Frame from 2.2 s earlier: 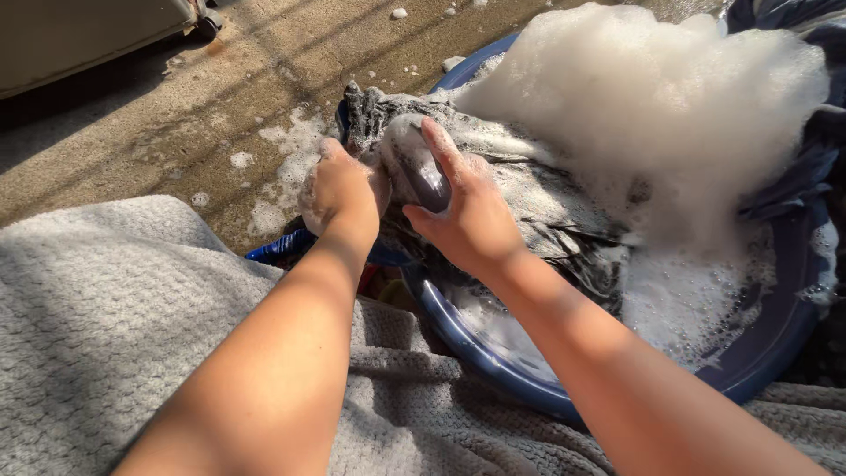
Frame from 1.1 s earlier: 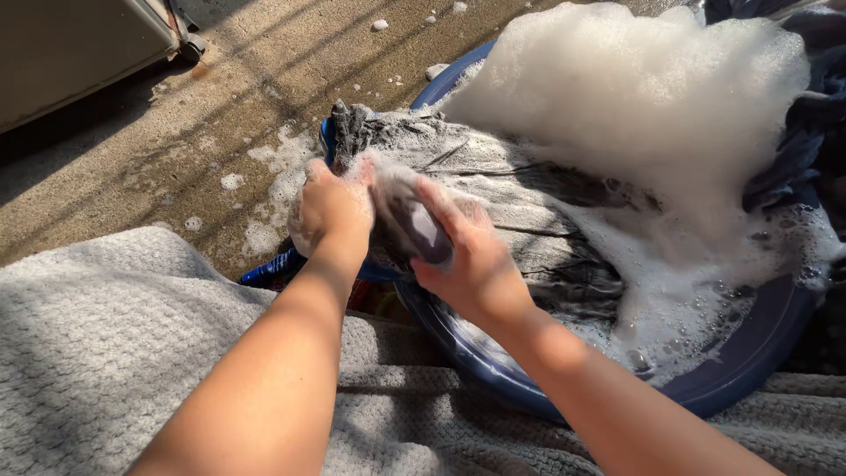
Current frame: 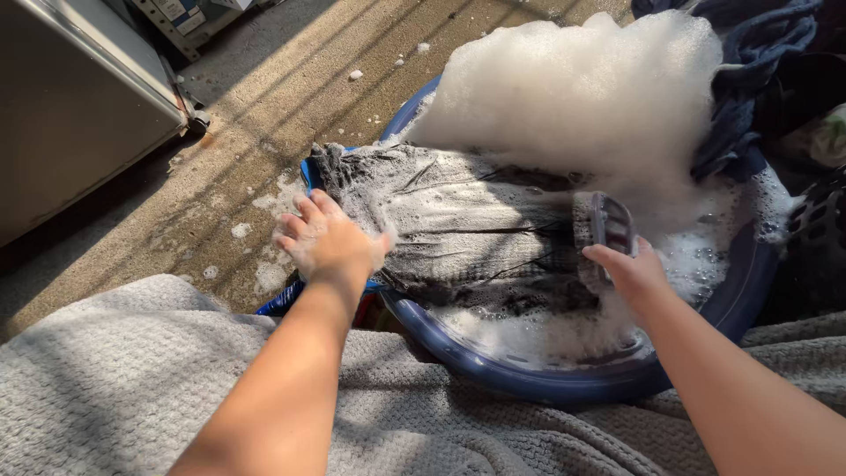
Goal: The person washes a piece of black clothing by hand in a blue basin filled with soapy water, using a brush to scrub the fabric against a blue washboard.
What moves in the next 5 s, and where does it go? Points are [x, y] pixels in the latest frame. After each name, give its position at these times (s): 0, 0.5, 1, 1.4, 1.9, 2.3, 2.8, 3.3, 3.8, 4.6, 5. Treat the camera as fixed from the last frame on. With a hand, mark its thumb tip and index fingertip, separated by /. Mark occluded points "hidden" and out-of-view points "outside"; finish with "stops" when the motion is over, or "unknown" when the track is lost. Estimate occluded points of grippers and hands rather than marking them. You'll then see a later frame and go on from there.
black soapy garment: [456, 225] [490, 231] [484, 207] [432, 230] [438, 213] [486, 198] [460, 204] [459, 197] [397, 211] [406, 210] [447, 216]
gray scrub brush: [605, 235] [650, 194] [645, 129] [426, 144] [553, 193] [392, 176] [343, 194] [373, 210] [415, 186] [492, 184] [599, 214]
left hand: [383, 229]/[310, 193] [359, 170]/[377, 174] [379, 132]/[377, 133] [324, 171]/[305, 166] [319, 166]/[316, 193] [319, 169]/[312, 194] [312, 174]/[298, 198] [315, 172]/[306, 198] [310, 172]/[306, 201] [297, 175]/[308, 199] [334, 188]/[282, 176]
right hand: [592, 246]/[606, 240] [653, 199]/[642, 197] [649, 162]/[647, 142] [443, 158]/[458, 129] [520, 206]/[539, 153] [417, 219]/[410, 157] [375, 226]/[387, 155] [397, 244]/[415, 180] [413, 218]/[439, 157] [483, 219]/[503, 157] [576, 225]/[591, 232]

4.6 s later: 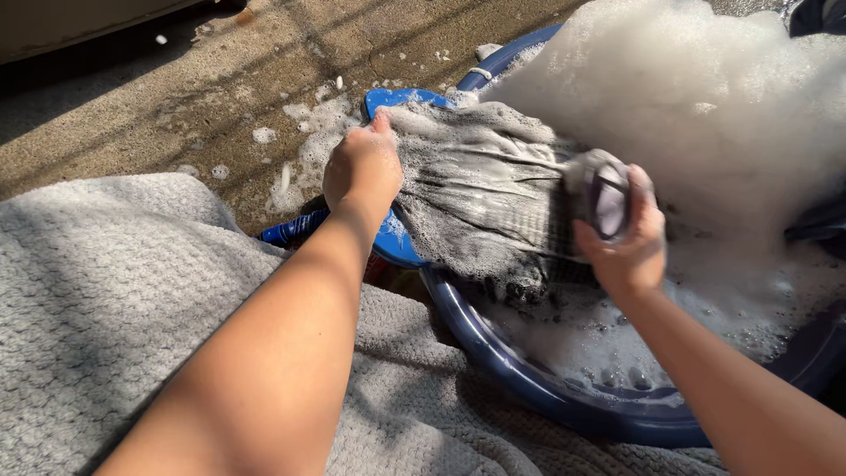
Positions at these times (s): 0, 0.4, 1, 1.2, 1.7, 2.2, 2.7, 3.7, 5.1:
black soapy garment: [486, 196] [541, 221] [564, 244] [584, 243] [565, 218] [538, 195] [568, 182] [527, 204] [585, 213]
gray scrub brush: [600, 198] [696, 263] [677, 283] [783, 236] [755, 141] [660, 222] [481, 156] [680, 246] [491, 185]
left hand: [378, 120]/[376, 150] [424, 150]/[367, 118] [487, 224]/[469, 222] [454, 146]/[457, 156] [501, 184]/[459, 164] [461, 103]/[457, 112] [420, 124]/[390, 146] [421, 133]/[393, 155] [421, 141]/[393, 165]
right hand: [573, 233]/[627, 172] [669, 268]/[674, 277] [684, 296]/[666, 291] [786, 273]/[757, 248] [720, 145]/[733, 145] [622, 243]/[689, 192] [494, 208]/[539, 131] [636, 267]/[727, 244] [500, 236]/[551, 167]

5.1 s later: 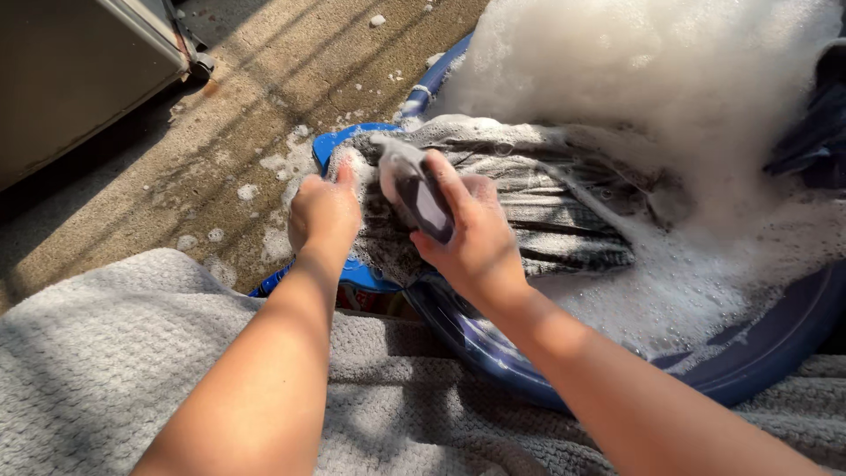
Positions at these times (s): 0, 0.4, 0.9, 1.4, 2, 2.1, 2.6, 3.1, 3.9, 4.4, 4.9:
black soapy garment: [522, 196] [490, 215] [510, 222] [506, 164] [548, 189] [513, 190] [468, 185] [470, 194] [463, 185] [496, 180] [488, 198]
gray scrub brush: [418, 192] [693, 222] [668, 202] [739, 166] [463, 167] [381, 198] [523, 194] [600, 209] [500, 232] [396, 223] hidden
left hand: [348, 165]/[332, 192] [339, 175]/[310, 185] [410, 183]/[397, 176] [447, 175]/[445, 168] [364, 196]/[322, 185] [367, 187]/[318, 184] [344, 188]/[323, 208] [334, 196]/[303, 218] [347, 198]/[309, 219] [344, 194]/[309, 217] [352, 193]/[315, 215]
right hand: [440, 237]/[467, 163] [652, 234]/[711, 211] [651, 217]/[669, 200] [715, 170]/[724, 164] [476, 216]/[511, 160] [415, 245]/[425, 151] [514, 222]/[553, 157] [562, 236]/[631, 189] [498, 268]/[525, 194] [437, 261]/[459, 182] [636, 283]/[721, 314]

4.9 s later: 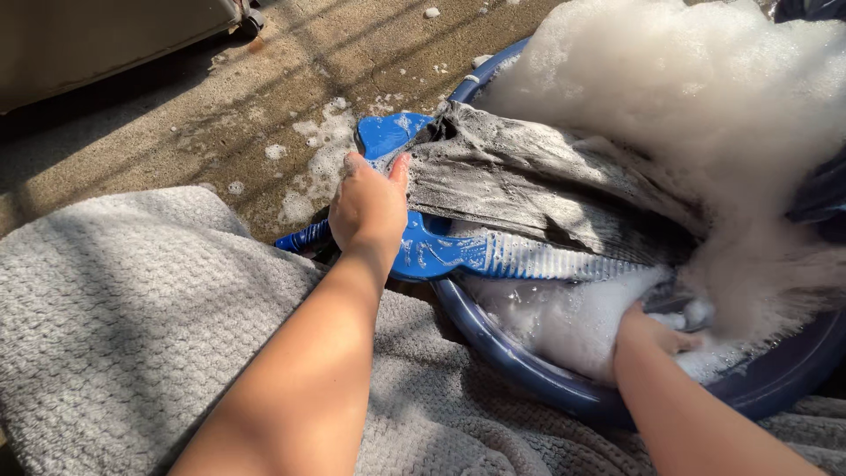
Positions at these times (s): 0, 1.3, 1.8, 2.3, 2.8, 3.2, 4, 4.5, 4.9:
black soapy garment: [529, 182] [549, 171] [545, 185] [535, 196] [596, 215] [597, 252] [550, 184] [614, 220] [766, 291]
gray scrub brush: hidden [443, 167] [703, 271] [664, 259] [568, 309] [660, 313] [620, 201] [696, 203] outside
left hand: [401, 155]/[359, 171] [386, 153]/[355, 173] [415, 151]/[366, 114] [433, 207]/[447, 173] [590, 178]/[591, 181] [598, 228]/[602, 206] [553, 224]/[545, 206] [647, 158]/[633, 170] [753, 228]/[747, 251]
right hand: [643, 292]/[718, 332] [465, 215]/[487, 143] [679, 273]/[730, 289] [637, 287]/[675, 254] [573, 355]/[583, 282] [645, 328]/[667, 283] [602, 223]/[600, 212] [711, 216]/[681, 207] outside

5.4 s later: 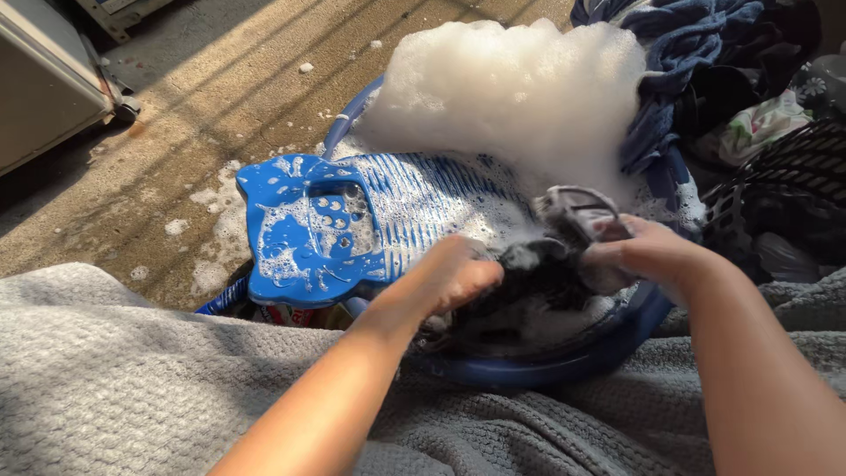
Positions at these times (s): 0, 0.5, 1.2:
black soapy garment: [522, 284] [455, 279] [489, 294]
gray scrub brush: [582, 222] [509, 274] hidden
left hand: [492, 283]/[497, 274] [440, 268]/[432, 268] [444, 297]/[451, 299]
right hand: [582, 262]/[585, 239] [524, 299]/[528, 264] [502, 283]/[503, 298]

